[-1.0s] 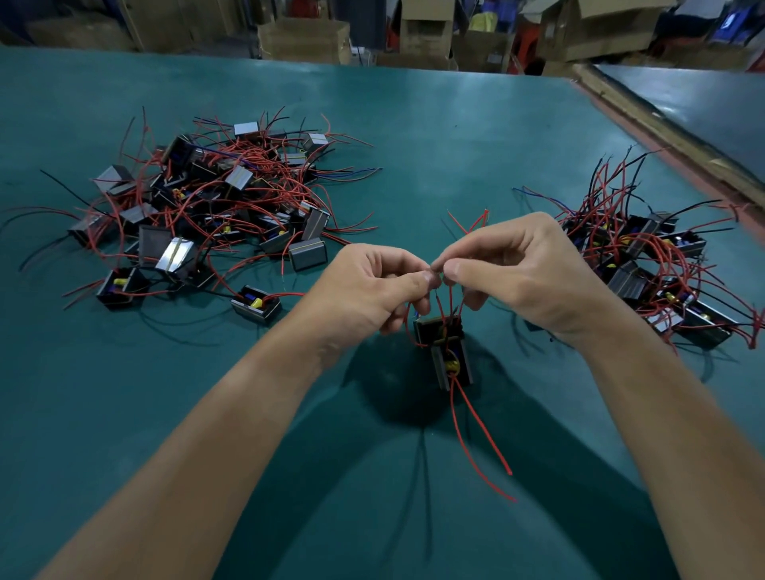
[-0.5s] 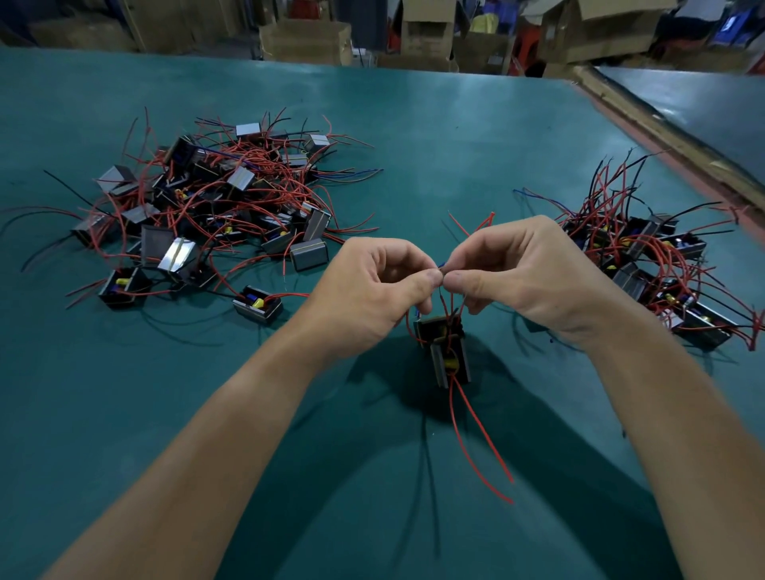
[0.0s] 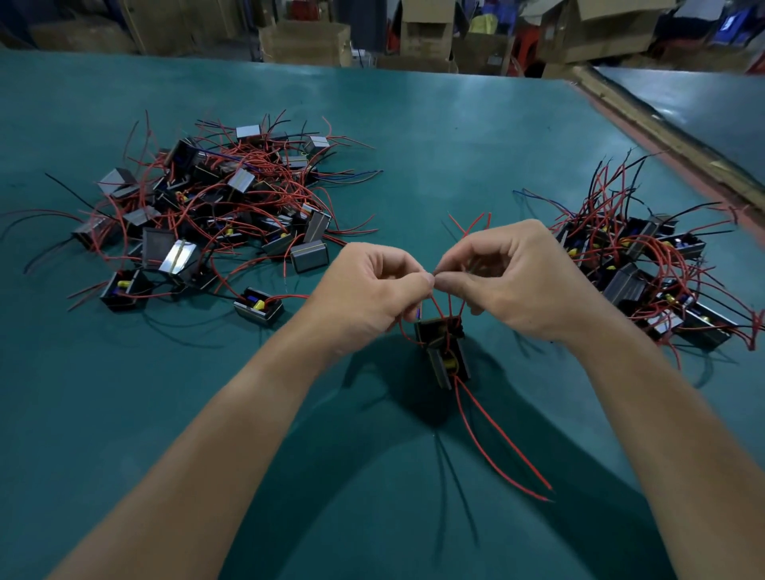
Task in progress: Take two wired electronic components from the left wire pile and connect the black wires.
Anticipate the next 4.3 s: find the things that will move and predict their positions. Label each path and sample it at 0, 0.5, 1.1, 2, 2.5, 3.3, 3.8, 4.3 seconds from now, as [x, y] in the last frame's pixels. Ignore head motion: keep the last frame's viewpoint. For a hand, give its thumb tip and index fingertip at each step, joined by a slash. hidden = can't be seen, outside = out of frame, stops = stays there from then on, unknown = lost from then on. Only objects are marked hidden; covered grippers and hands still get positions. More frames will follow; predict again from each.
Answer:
pair of black electronic components with red and black wires: [443, 350] [446, 350] [448, 353] [442, 344] [441, 346] [441, 346] [425, 352] [428, 354]
left hand: [426, 280]/[425, 300] [440, 275]/[426, 295] [443, 285]/[436, 303] [433, 279]/[437, 291] [434, 279]/[438, 293] [434, 288]/[436, 300] [426, 282]/[426, 293] [431, 284]/[434, 301]
right hand: [429, 275]/[441, 284] [441, 254]/[471, 293] [442, 277]/[447, 288] [439, 271]/[438, 280] [439, 282]/[442, 284] [437, 301]/[439, 290] [429, 273]/[424, 274] [438, 279]/[440, 288]

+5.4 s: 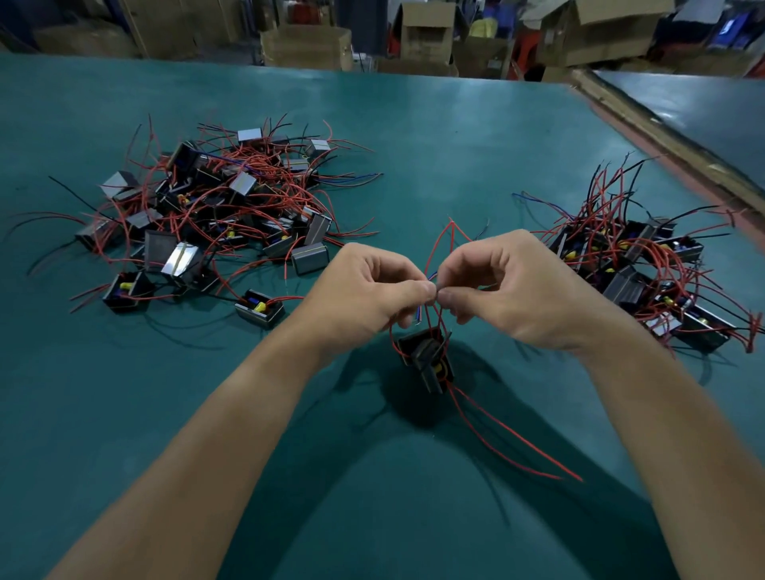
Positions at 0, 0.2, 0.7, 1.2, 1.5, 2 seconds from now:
pair of black electronic components with red and black wires: [427, 358] [425, 357] [419, 341] [428, 341] [461, 280] [561, 231]
left hand: [427, 287]/[428, 306] [416, 286]/[423, 300] [407, 260]/[408, 271] [401, 253]/[406, 250] [382, 223]/[379, 235] [382, 233]/[381, 242]
right hand: [431, 297]/[440, 301] [428, 283]/[434, 288] [447, 290]/[431, 286] [408, 368]/[411, 346] [436, 297]/[449, 279] [616, 178]/[623, 159]

